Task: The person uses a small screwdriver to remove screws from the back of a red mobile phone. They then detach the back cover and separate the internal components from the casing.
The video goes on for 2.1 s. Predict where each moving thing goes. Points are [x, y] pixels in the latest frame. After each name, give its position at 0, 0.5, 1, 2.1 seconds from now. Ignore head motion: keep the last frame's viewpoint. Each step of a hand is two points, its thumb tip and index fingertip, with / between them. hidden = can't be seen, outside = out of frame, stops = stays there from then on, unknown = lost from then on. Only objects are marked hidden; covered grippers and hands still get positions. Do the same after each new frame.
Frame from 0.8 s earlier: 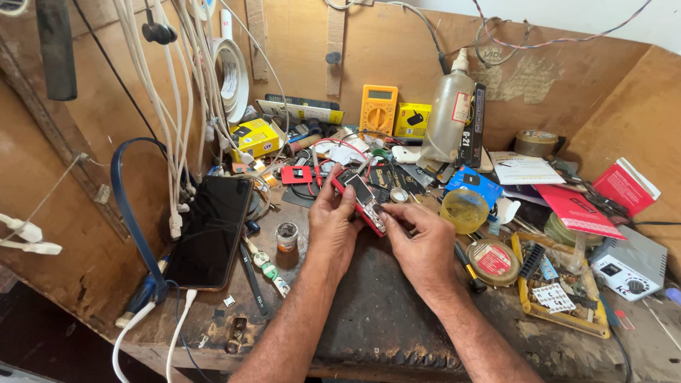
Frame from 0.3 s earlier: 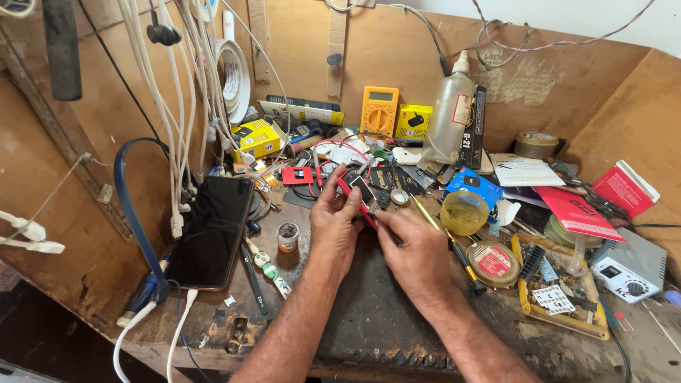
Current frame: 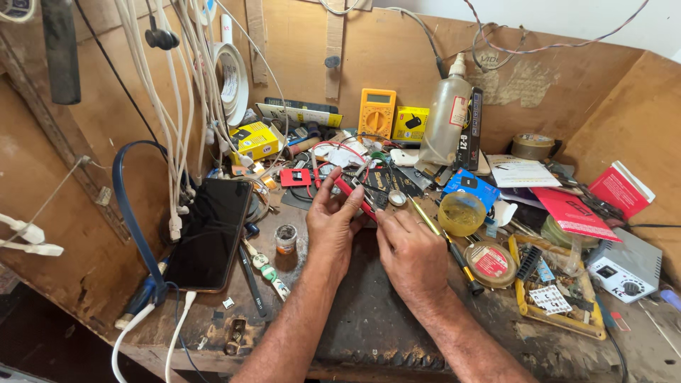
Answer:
left hand: [359, 191]/[341, 169] [358, 191]/[353, 182] [357, 196]/[355, 182] [341, 184]/[351, 183]
right hand: [379, 225]/[379, 214] [377, 225]/[380, 217] [381, 224]/[382, 214] [393, 211]/[396, 200]

